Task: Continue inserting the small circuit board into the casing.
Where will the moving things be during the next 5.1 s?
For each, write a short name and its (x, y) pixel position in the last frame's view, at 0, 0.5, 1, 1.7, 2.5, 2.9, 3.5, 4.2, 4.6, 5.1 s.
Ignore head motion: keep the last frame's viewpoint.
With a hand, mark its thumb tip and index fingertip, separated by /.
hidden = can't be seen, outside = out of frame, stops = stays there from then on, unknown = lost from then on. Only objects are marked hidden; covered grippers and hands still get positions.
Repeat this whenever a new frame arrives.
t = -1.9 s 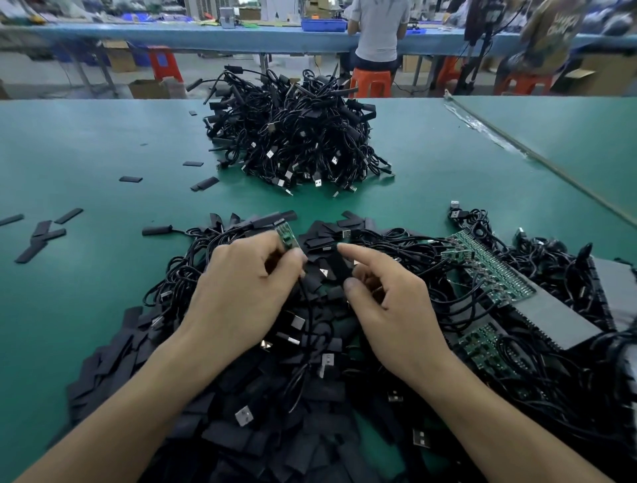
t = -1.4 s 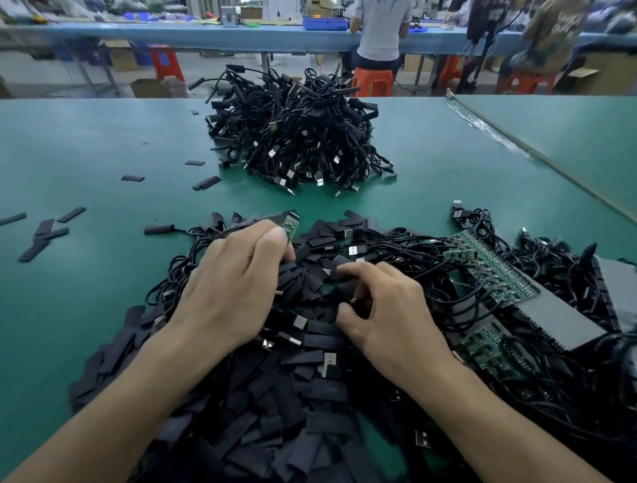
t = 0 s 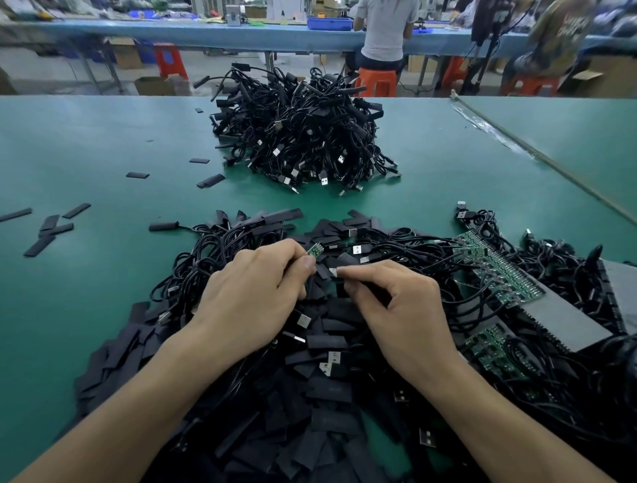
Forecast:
small circuit board with USB cable: (315, 251) (327, 264) (322, 263) (320, 279) (312, 287) (311, 290) (321, 275) (321, 286) (321, 288) (329, 283)
black sleeve casing: (356, 285) (349, 283) (355, 276) (349, 280) (341, 291) (336, 292) (355, 277) (346, 287) (338, 289) (335, 280)
left hand: (312, 253)/(310, 273) (326, 267)/(325, 287) (314, 253)/(327, 282) (317, 273)/(315, 303) (308, 273)/(307, 307) (317, 277)/(312, 312) (303, 269)/(304, 278) (311, 285)/(317, 293) (313, 286)/(321, 297) (323, 287)/(327, 304)
right hand: (346, 286)/(335, 269) (328, 295)/(336, 264) (337, 285)/(344, 261) (333, 293)/(337, 266) (324, 301)/(325, 280) (322, 307)/(324, 275) (339, 283)/(343, 263) (337, 290)/(337, 270) (333, 298)/(333, 269) (345, 276)/(350, 265)

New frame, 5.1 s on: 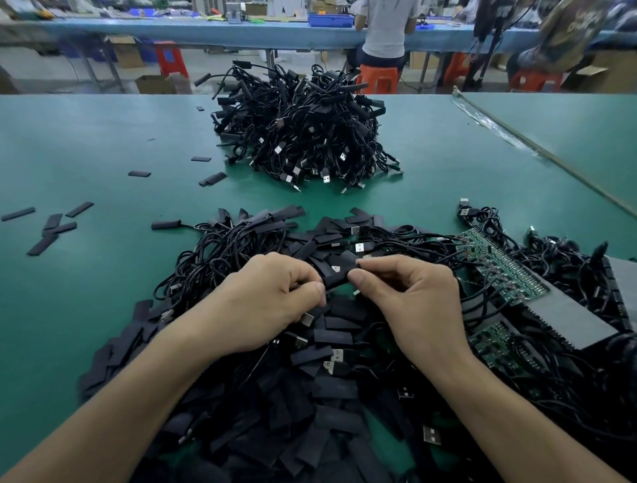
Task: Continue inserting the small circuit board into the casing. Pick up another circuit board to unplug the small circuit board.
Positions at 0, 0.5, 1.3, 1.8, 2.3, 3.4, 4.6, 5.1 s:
small circuit board with USB cable: (331, 281) (334, 272) (338, 273) (355, 266) (273, 192) hidden hidden hidden
black sleeve casing: (337, 278) (339, 268) (343, 270) (359, 263) (276, 190) (270, 209) hidden hidden
green circuit board panel with cables: (502, 266) (502, 266) (502, 266) (502, 266) (502, 266) (401, 252) (296, 168) (306, 214)
small circuit board with USB cable: hidden hidden hidden hidden hidden hidden (306, 289) (424, 235)
left hand: (326, 285)/(330, 302) (325, 282)/(329, 300) (325, 281)/(327, 308) (339, 297)/(329, 306) (264, 218)/(257, 208) (325, 247)/(329, 226) (251, 177)/(250, 187) (272, 214)/(261, 227)
right hand: (347, 274)/(353, 263) (344, 273)/(349, 250) (352, 271)/(355, 260) (377, 251)/(375, 257) (357, 282)/(347, 274) (338, 317)/(312, 290) (349, 275)/(372, 220) (375, 254)/(383, 247)

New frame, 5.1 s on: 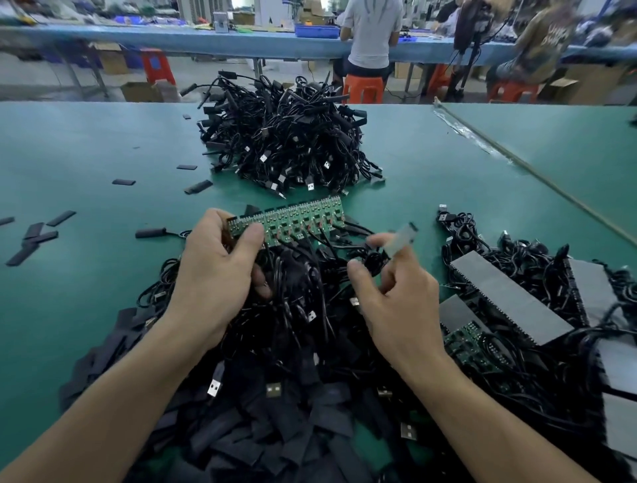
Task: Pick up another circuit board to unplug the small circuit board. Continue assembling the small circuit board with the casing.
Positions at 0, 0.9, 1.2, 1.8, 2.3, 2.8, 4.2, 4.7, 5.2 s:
green circuit board panel with cables: (287, 221) (263, 217) (265, 224) stops
small circuit board with USB cable: (400, 240) (354, 235) (334, 240) (259, 229) (296, 242) (301, 251) (308, 272) (311, 270) (309, 275)
black sleeve casing: hidden hidden hidden hidden (352, 283) (342, 274) (341, 275) (342, 277) (336, 285)
left hand: (255, 222)/(244, 234) (282, 259)/(235, 198) (330, 263)/(329, 261) (271, 228)/(294, 251) (287, 244)/(311, 251) (293, 251)/(295, 254) (298, 255)/(296, 288) (302, 272)/(308, 263) (301, 273)/(301, 261)
right hand: (354, 258)/(362, 251) (350, 254)/(346, 277) (348, 258)/(341, 258) (347, 284)/(349, 276) (343, 280)/(347, 282) (342, 282)/(336, 263) (323, 282)/(331, 263) (325, 283)/(332, 267) (318, 293)/(322, 274)

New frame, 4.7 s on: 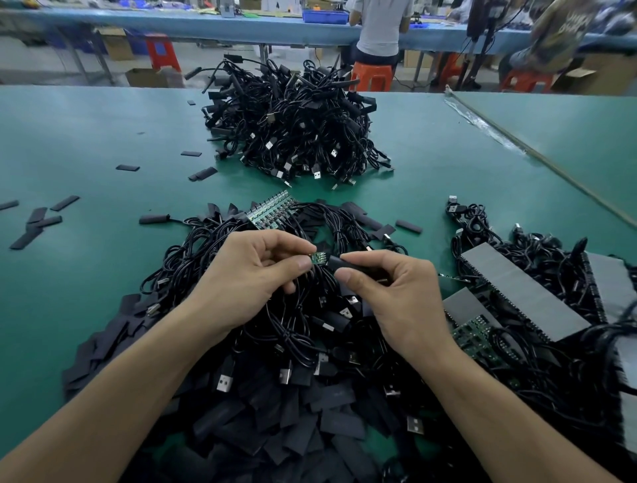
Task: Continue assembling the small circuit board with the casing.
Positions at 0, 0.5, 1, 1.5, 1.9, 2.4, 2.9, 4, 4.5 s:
small circuit board with USB cable: (317, 259) (315, 265) (316, 269) (319, 273) (321, 263) (322, 269) (323, 272) (331, 263) (330, 268)
black sleeve casing: (349, 267) (343, 275) (342, 276) (339, 280) (348, 271) (347, 275) (345, 277) (336, 260) (334, 265)
left hand: (308, 261)/(315, 252) (307, 262)/(307, 250) (308, 264)/(306, 258) (316, 273)/(316, 268) (313, 262)/(309, 263) (313, 266)/(314, 273) (316, 269)/(319, 273) (314, 271)/(315, 265) (315, 274)/(317, 269)
right hand: (332, 273)/(340, 257) (325, 283)/(329, 263) (327, 284)/(329, 267) (321, 287)/(324, 266) (332, 276)/(335, 260) (329, 281)/(331, 263) (330, 283)/(330, 261) (343, 264)/(349, 251) (339, 268)/(342, 259)

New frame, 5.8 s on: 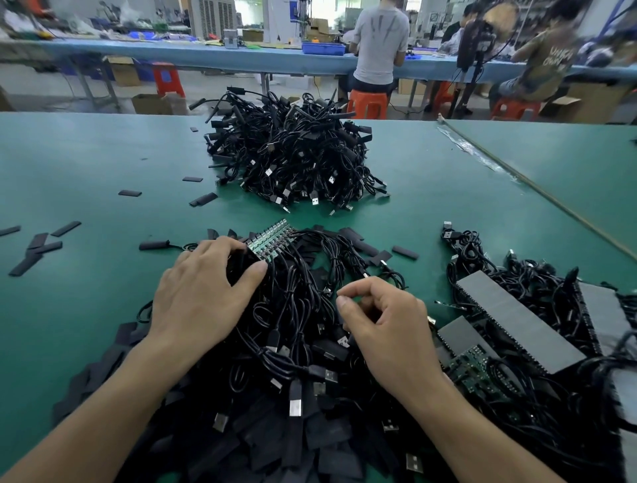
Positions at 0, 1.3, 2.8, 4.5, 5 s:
green circuit board panel with cables: (270, 240) (328, 237) (354, 292) (387, 264) (387, 264)
small circuit board with USB cable: hidden hidden (315, 295) (274, 205) (296, 244)
left hand: (263, 263)/(243, 250) (298, 258)/(306, 244) (323, 306)/(322, 297) (259, 205)/(268, 211) (274, 213)/(257, 249)
right hand: (340, 299)/(337, 308) (334, 299)/(355, 241) (332, 286)/(324, 285) (326, 308)/(336, 313) (300, 354)/(316, 342)

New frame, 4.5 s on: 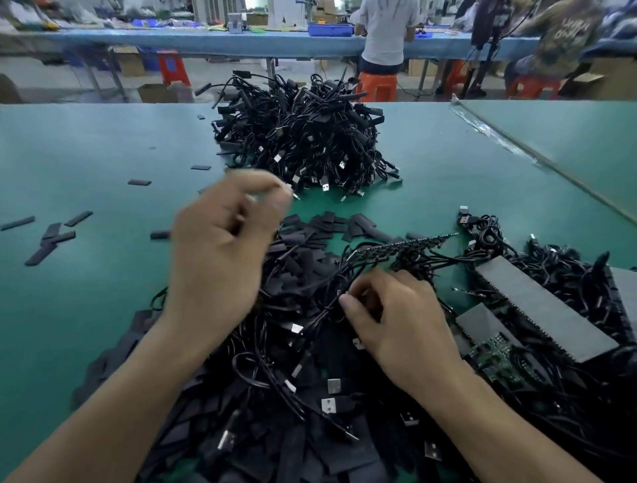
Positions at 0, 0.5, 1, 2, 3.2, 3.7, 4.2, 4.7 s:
small circuit board with USB cable: (286, 187) (310, 229) (331, 265) (329, 278) (324, 282) (323, 284) (318, 297) (323, 294)
black sleeve casing: hidden hidden (374, 280) (358, 287) (360, 287) (357, 287) (348, 301) (351, 296)
left hand: (271, 187)/(280, 194) (286, 195)/(269, 235) (329, 256)/(331, 260) (319, 255)/(309, 285) (315, 264)/(313, 299) (316, 266)/(316, 295) (320, 276)/(312, 307) (327, 287)/(315, 288)
right hand: (340, 294)/(350, 300) (315, 341)/(330, 329) (351, 283)/(351, 271) (336, 295)/(341, 281) (345, 293)/(346, 279) (338, 301)/(342, 269) (330, 313)/(331, 286) (334, 305)/(335, 279)

